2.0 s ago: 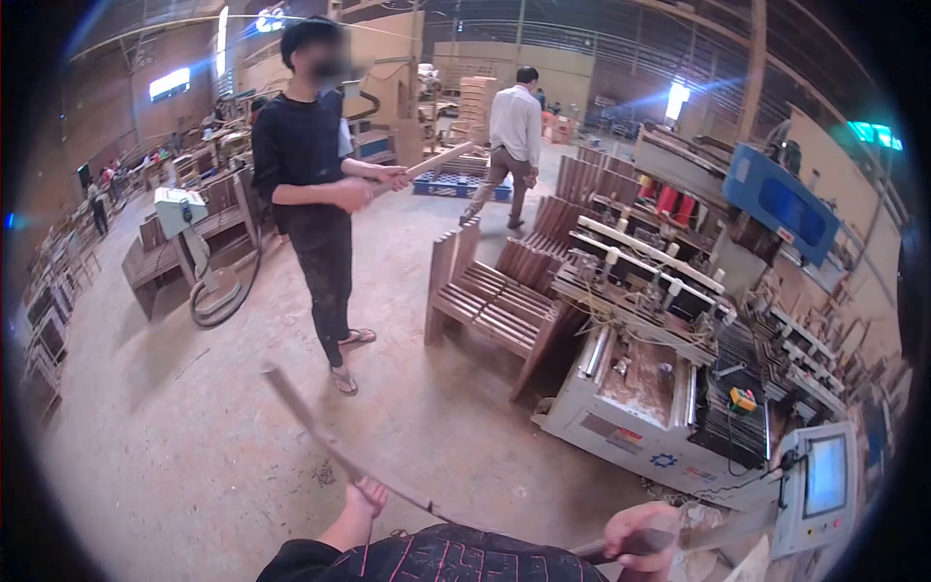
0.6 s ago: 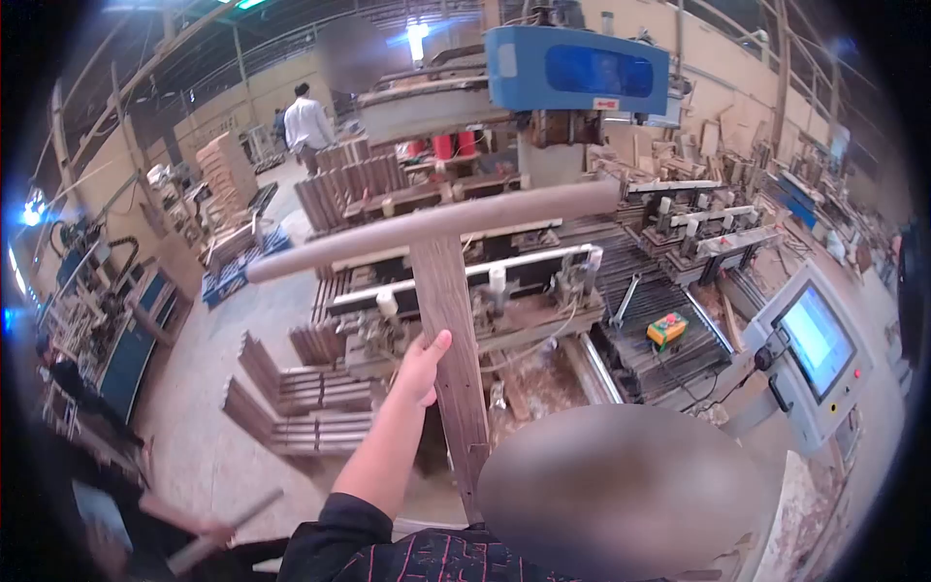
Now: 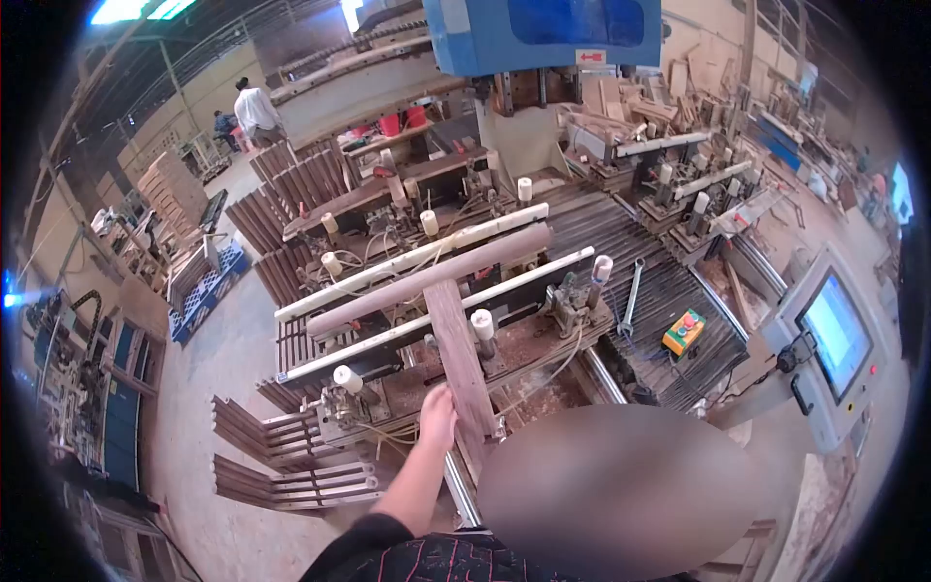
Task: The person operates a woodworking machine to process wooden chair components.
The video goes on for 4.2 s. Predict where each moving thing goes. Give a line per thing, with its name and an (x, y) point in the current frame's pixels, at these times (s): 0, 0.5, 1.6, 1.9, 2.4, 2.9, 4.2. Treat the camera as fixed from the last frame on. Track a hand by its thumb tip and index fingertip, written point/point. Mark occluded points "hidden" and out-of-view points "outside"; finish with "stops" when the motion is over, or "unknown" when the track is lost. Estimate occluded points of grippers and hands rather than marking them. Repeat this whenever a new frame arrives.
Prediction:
H-shaped wooden chair side frame: (467, 393) (509, 397) (489, 395) (488, 393) (485, 403) (472, 452) (448, 425)
left hand: (445, 393)/(448, 387) (443, 544)/(439, 533) (456, 561)/(446, 548) (462, 542)/(464, 539) (498, 418)/(500, 412) (345, 342)/(400, 304) (437, 381)/(446, 373)
right hand: (644, 488)/(640, 494) (644, 485)/(641, 490) (672, 423)/(668, 428) (672, 430)/(669, 440) (689, 452)/(687, 454) (802, 550)/(825, 448) (661, 468)/(659, 462)

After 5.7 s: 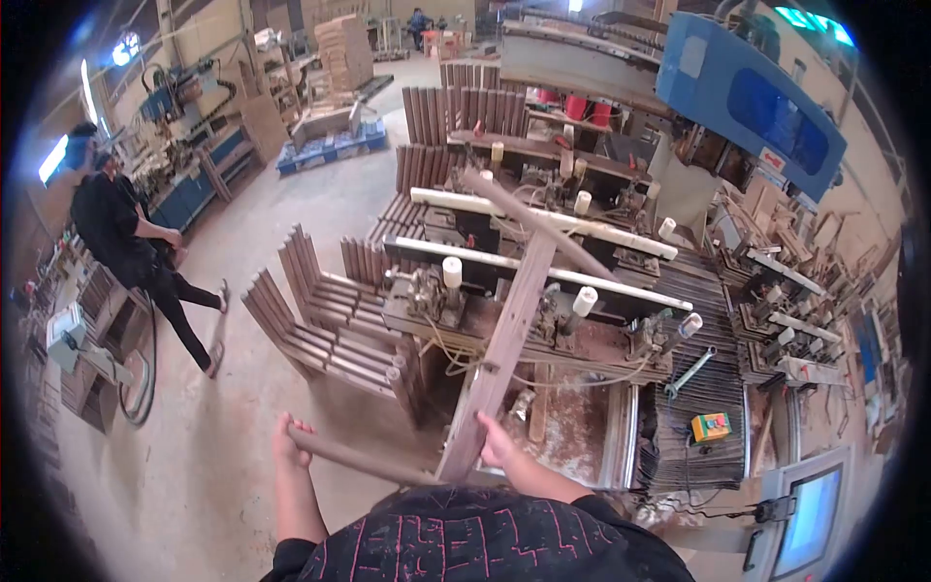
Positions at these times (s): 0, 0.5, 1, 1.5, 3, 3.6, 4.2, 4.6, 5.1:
H-shaped wooden chair side frame: (502, 349) (518, 350) (564, 361) (502, 340) (552, 342) (561, 295) (570, 261) (569, 246) (567, 249)
left hand: (283, 412)/(291, 421) (306, 437)/(317, 439) (368, 421)/(381, 427) (347, 450)/(361, 452) (361, 409)/(372, 415) (381, 379)/(384, 380) (370, 294)/(379, 299) (382, 290)/(388, 295) (387, 298)/(390, 302)
right hand: (479, 416)/(467, 418) (495, 430)/(497, 428) (532, 436)/(543, 439) (496, 420)/(509, 418) (527, 414)/(538, 417) (558, 337)/(563, 338) (569, 356)/(585, 325) (625, 383)/(632, 363) (631, 385)/(639, 363)

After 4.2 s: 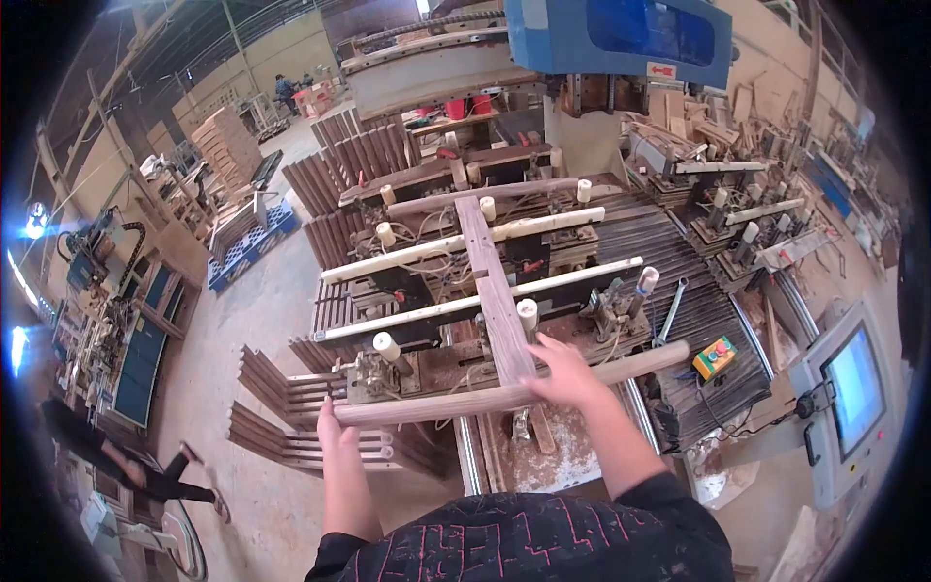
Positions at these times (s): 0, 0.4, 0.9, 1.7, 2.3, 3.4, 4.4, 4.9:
H-shaped wooden chair side frame: (492, 285) (486, 266) (485, 271) (489, 283) (478, 289) (483, 297) (483, 269) (471, 280)
left hand: (324, 399)/(334, 400) (335, 387)/(342, 390) (342, 393)/(346, 395) (484, 266)/(467, 257) (476, 252)/(460, 262) (479, 250)/(463, 263) (480, 330)/(474, 319) (436, 408)/(430, 395)
right hand: (529, 384)/(533, 344) (603, 374)/(602, 351) (609, 375)/(608, 350) (636, 467)/(642, 455) (665, 289)/(666, 269) (619, 325)/(615, 302) (555, 378)/(555, 366) (571, 374)/(576, 364)

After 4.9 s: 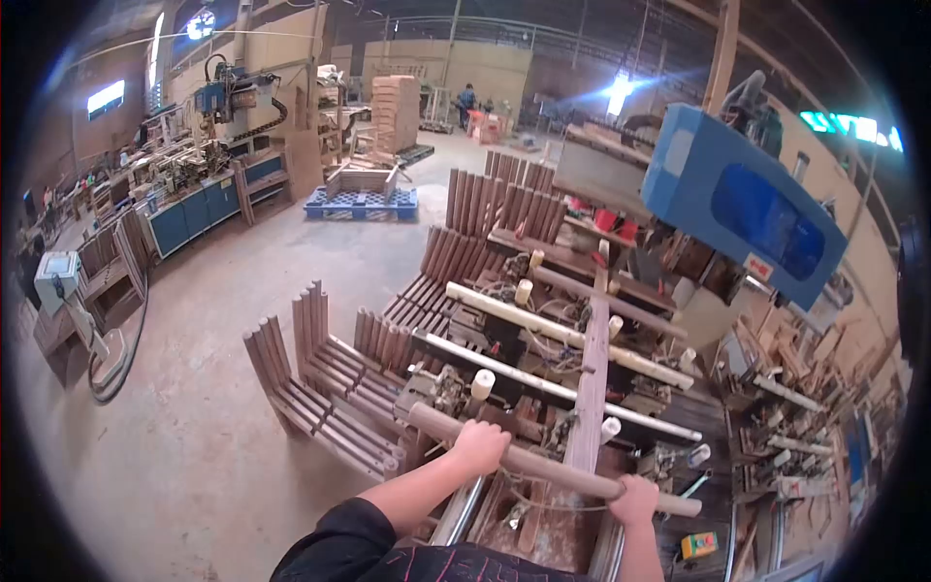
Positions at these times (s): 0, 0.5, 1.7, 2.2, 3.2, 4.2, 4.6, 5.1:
right hand: (611, 496)/(621, 490) (637, 499)/(646, 496) stops

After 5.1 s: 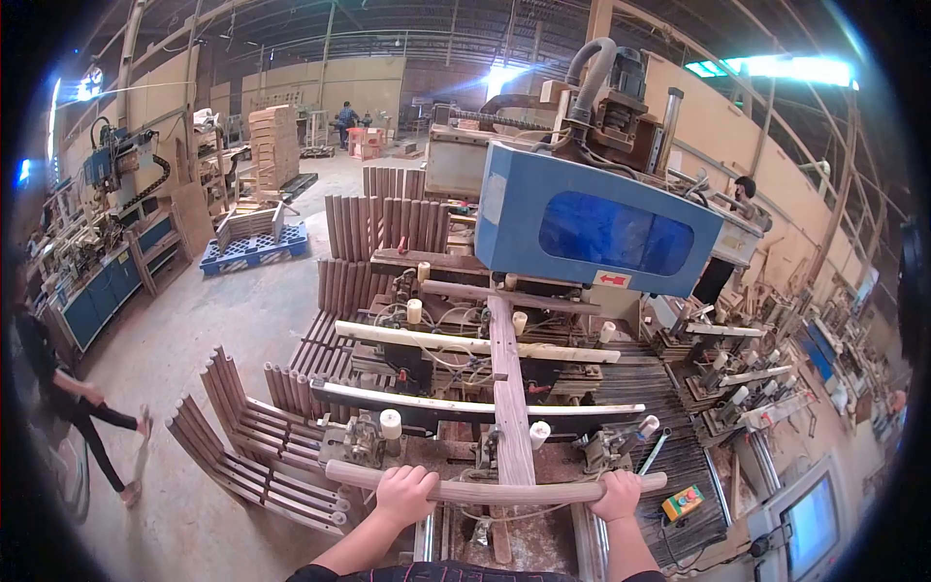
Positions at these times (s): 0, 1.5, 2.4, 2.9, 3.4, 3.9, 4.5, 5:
H-shaped wooden chair side frame: (508, 383) (511, 382) (511, 385) (497, 398) (493, 401) (498, 392) stops

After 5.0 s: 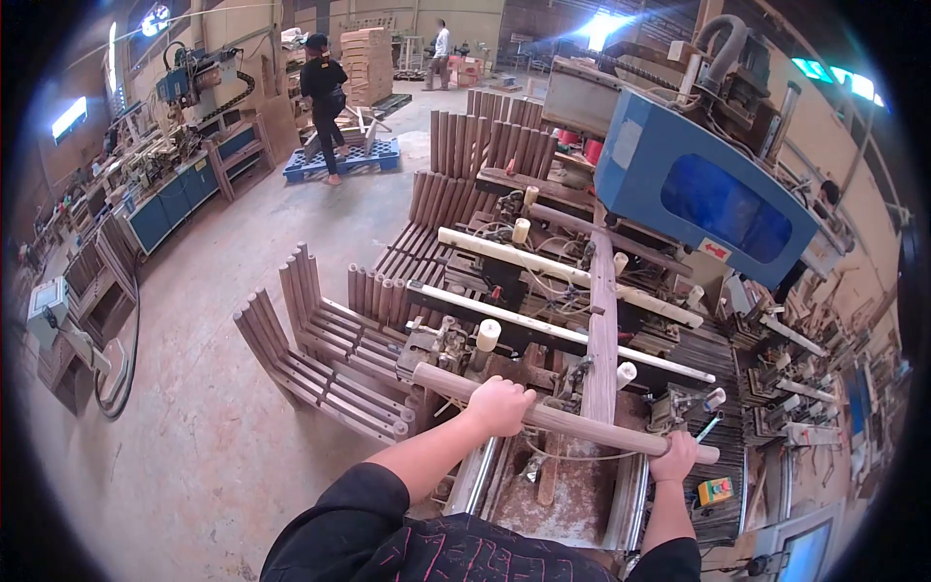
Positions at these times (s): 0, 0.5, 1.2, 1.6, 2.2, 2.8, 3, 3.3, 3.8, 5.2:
H-shaped wooden chair side frame: (602, 320) (604, 321) (603, 320) (602, 321) (606, 323) (608, 321) (608, 322) (609, 317) (612, 315) (599, 368)
left hand: (516, 424)/(520, 403) (519, 424)/(522, 404) (519, 424)/(522, 404) (519, 423)/(523, 404) (519, 422)/(524, 405) (520, 421)/(524, 406) (521, 420)/(525, 406) (515, 425)/(518, 412) (508, 424)/(514, 410) (495, 499)/(493, 492)
right hand: (655, 446)/(668, 441) (657, 445)/(669, 440) (656, 445)/(668, 440) (656, 445)/(668, 439) (660, 445)/(668, 441) (660, 447)/(669, 441) (660, 447)/(669, 442) (651, 455)/(657, 448) (633, 461)/(639, 452) (603, 400)/(589, 403)

